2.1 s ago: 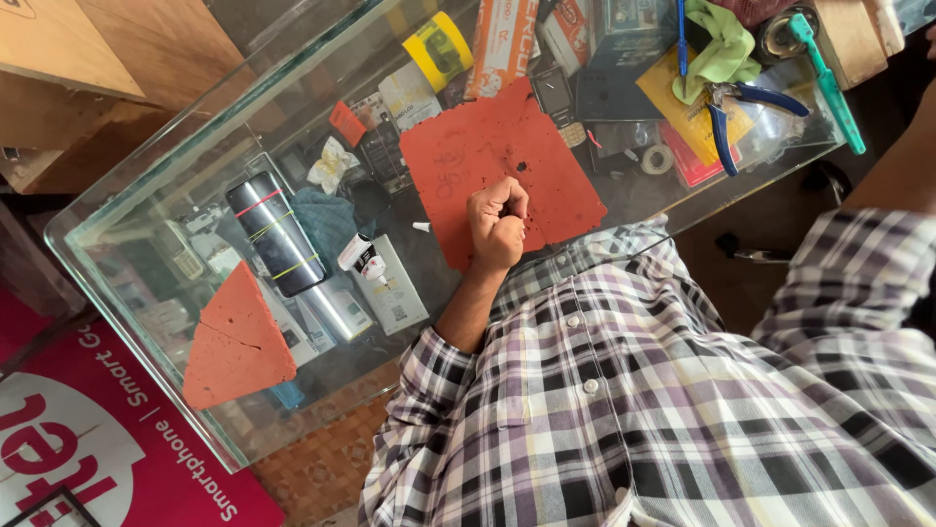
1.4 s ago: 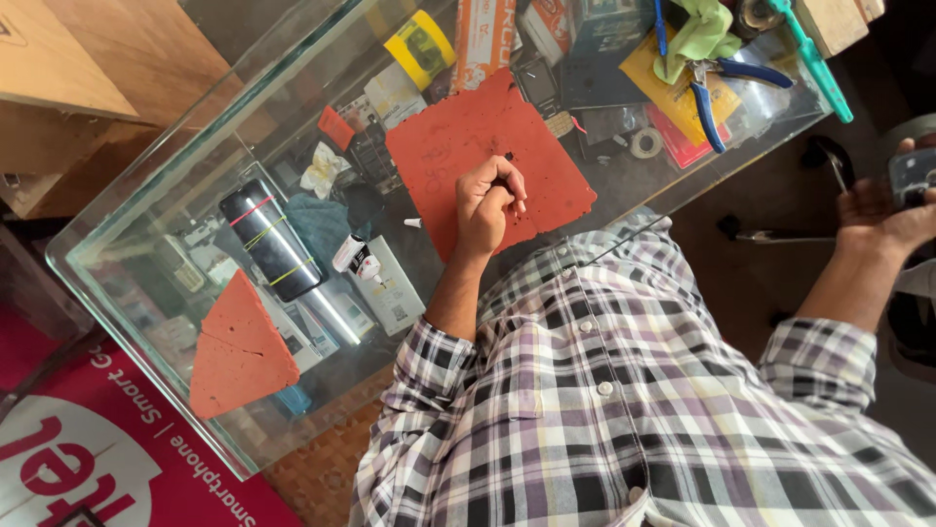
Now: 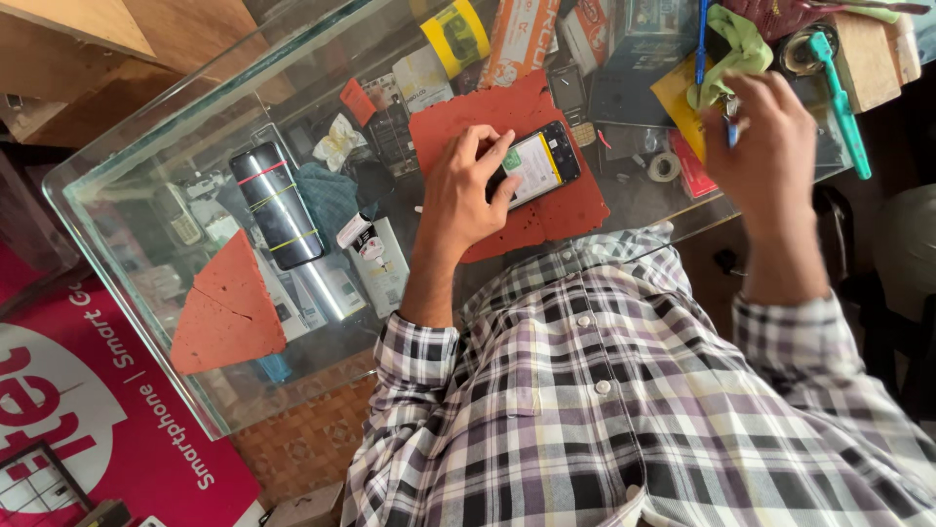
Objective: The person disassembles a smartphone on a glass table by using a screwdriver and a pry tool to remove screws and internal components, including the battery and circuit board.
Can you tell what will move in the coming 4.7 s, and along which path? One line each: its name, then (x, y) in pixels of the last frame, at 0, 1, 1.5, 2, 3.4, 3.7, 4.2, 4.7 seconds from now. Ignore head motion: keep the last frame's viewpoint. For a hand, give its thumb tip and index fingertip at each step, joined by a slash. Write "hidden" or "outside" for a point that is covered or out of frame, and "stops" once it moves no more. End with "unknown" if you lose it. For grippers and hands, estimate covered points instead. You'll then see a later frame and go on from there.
blue precision screwdriver: (702, 44) (532, 189) (505, 210) (504, 205) (515, 184) (519, 183) (529, 177) (555, 158)
left hand: (516, 179)/(509, 134) (511, 229)/(464, 155) (509, 222)/(467, 156) (515, 223)/(471, 159) (520, 221)/(474, 157) (521, 220)/(476, 159) (513, 214)/(498, 204) (512, 199)/(506, 194)
right hand: (723, 104)/(736, 84) (533, 198)/(552, 174) (523, 219)/(519, 219) (510, 219)/(515, 211) (515, 201)/(512, 174) (516, 203)/(517, 169) (532, 186)/(540, 154) (553, 170)/(577, 129)

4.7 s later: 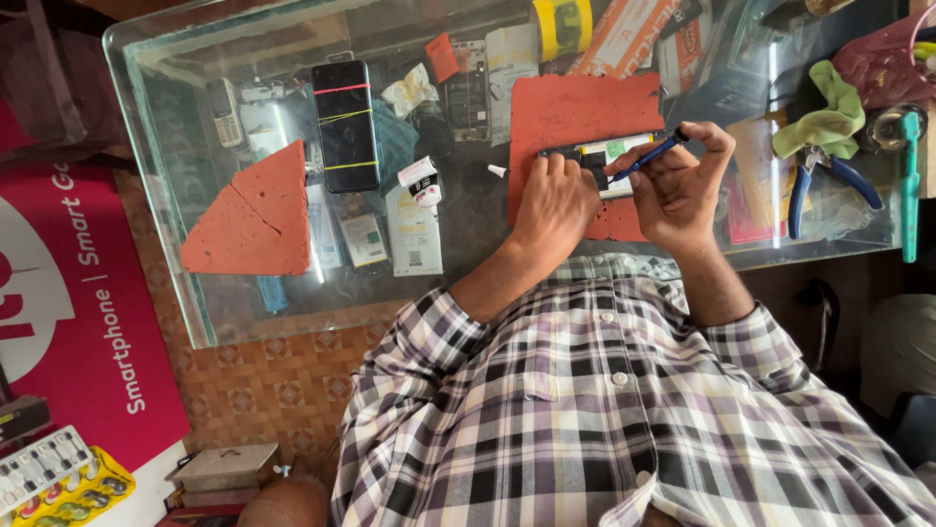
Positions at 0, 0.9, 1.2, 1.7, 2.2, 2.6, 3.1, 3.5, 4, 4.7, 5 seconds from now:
blue precision screwdriver: (646, 158) (609, 159) (606, 158) (599, 157) (590, 158) (586, 171) (616, 141) (631, 127) (609, 139) (590, 158) (591, 155)
left hand: (573, 193)/(569, 186) (550, 113)/(545, 103) (548, 116)/(548, 101) (538, 150)/(541, 130) (576, 197)/(560, 164) (575, 194)/(566, 162) (574, 179)/(572, 169) (576, 167)/(569, 165) (536, 119)/(529, 112) (532, 109)/(532, 95) (540, 148)/(534, 136)
right hand: (634, 171)/(682, 135) (598, 173)/(631, 146) (578, 184)/(596, 169) (582, 171)/(603, 144) (587, 173)/(608, 141) (587, 171)/(604, 140) (610, 155)/(643, 116) (618, 143)/(663, 104) (597, 157)/(634, 116) (585, 162)/(592, 149) (585, 159)/(596, 137)

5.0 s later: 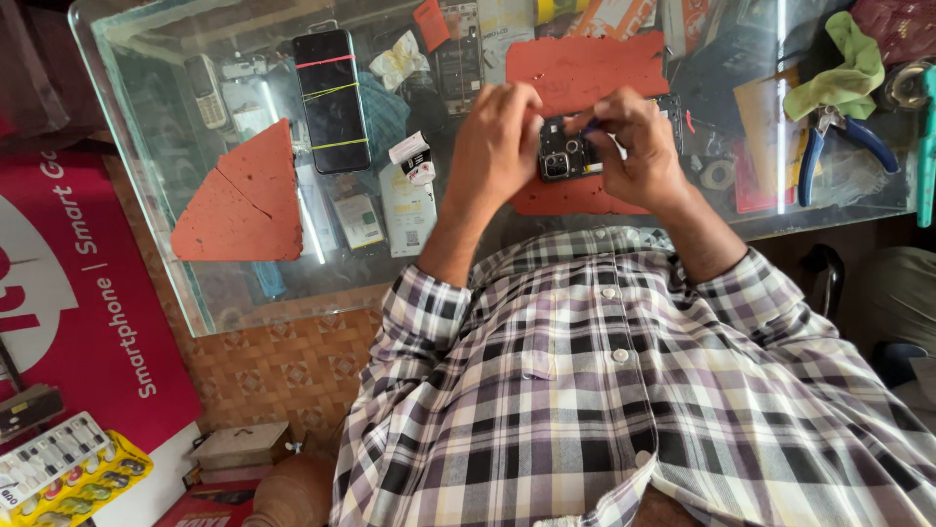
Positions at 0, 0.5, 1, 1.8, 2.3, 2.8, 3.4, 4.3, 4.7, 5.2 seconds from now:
black smartphone with exposed battery: (605, 141) (606, 142) (607, 143) (606, 145) (601, 144) (600, 146) (610, 91) (612, 134) (603, 138) (604, 140)
blue precision screwdriver: (594, 126) (597, 116) (599, 119) (670, 81) (620, 134) (614, 145) (682, 66) (668, 131) (622, 98) (611, 98)
left hand: (539, 120)/(532, 107) (576, 182)/(562, 143) (579, 173)/(564, 144) (564, 113)/(559, 110) (538, 118)/(542, 83) (559, 194)/(558, 133) (539, 109)/(545, 74) (563, 184)/(558, 142) (568, 188)/(554, 117) (568, 191)/(553, 122)
right hand: (587, 131)/(599, 107) (584, 132)/(602, 98) (598, 134)/(615, 98) (643, 111)/(687, 37) (611, 183)/(616, 101) (597, 186)/(614, 104) (676, 78)/(673, 48) (662, 139)/(661, 124) (608, 110)/(656, 83) (597, 113)/(631, 90)

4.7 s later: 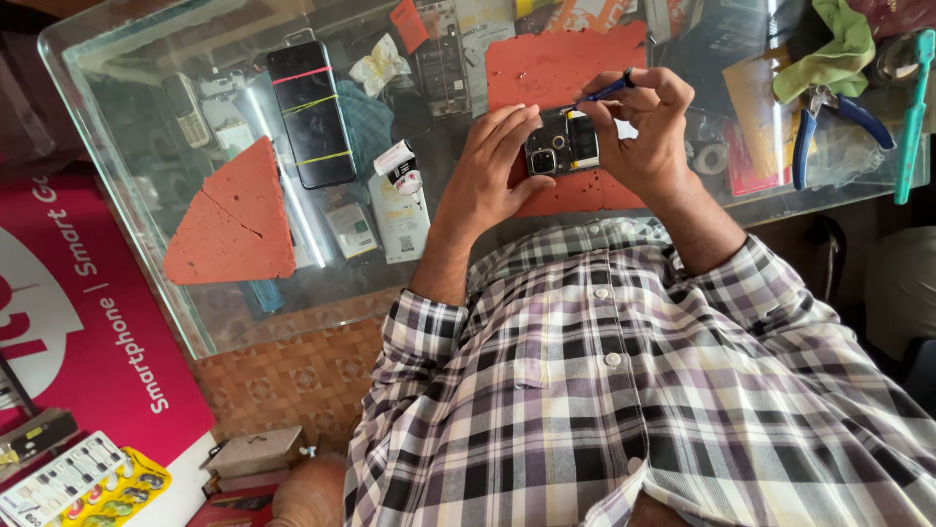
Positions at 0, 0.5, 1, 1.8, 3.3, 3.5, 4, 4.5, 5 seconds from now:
blue precision screwdriver: (604, 92) (592, 94) (585, 97) (574, 100) (589, 79) (572, 90) (559, 106) (545, 127) (541, 124)
left hand: (555, 187)/(536, 116) (557, 189)/(536, 121) (554, 188)/(535, 121) (540, 146)/(498, 75) (519, 85)/(517, 89) (500, 86)/(502, 80) (489, 153)/(504, 125) (492, 155)/(511, 131) (494, 154)/(514, 130)
right hand: (590, 105)/(637, 76) (580, 109)/(612, 86) (566, 117)/(562, 110) (570, 115)/(586, 79) (583, 98)/(621, 44) (565, 113)/(596, 55) (554, 127)/(580, 95) (534, 131)/(541, 116) (540, 127)/(546, 102)

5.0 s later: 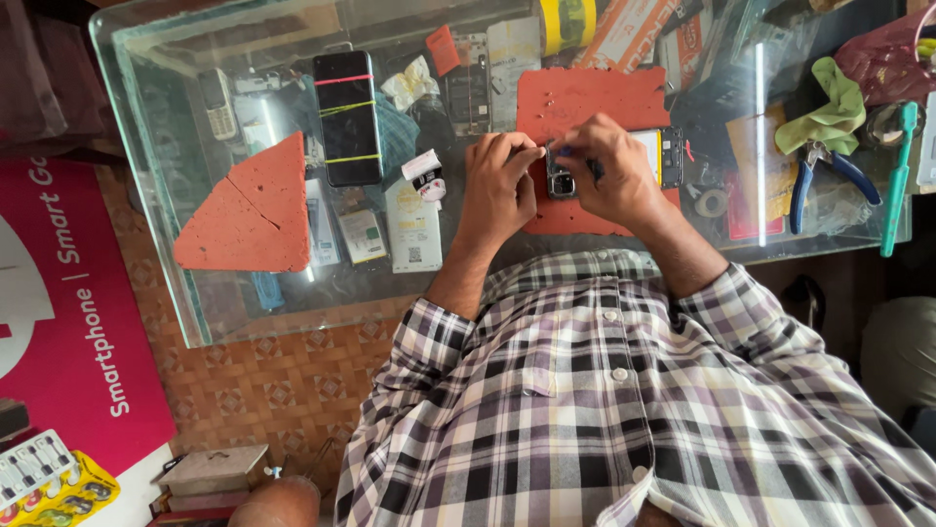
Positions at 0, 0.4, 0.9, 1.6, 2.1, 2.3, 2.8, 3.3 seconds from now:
blue precision screwdriver: (569, 151) (573, 146) (571, 147) (576, 144) (631, 130) (635, 126) (637, 125) (597, 152)
left hand: (519, 176)/(541, 155) (520, 179)/(541, 157) (523, 179)/(540, 159) (554, 172)/(548, 162) (546, 166)/(543, 161) (551, 167)/(543, 158) (538, 121)/(540, 102) (506, 159)/(507, 169)
right hand: (566, 155)/(577, 131) (566, 157)/(574, 129) (567, 162)/(576, 130) (576, 154)/(595, 117) (617, 146)/(663, 97) (620, 145)/(669, 97) (623, 142)/(671, 100) (584, 170)/(623, 131)

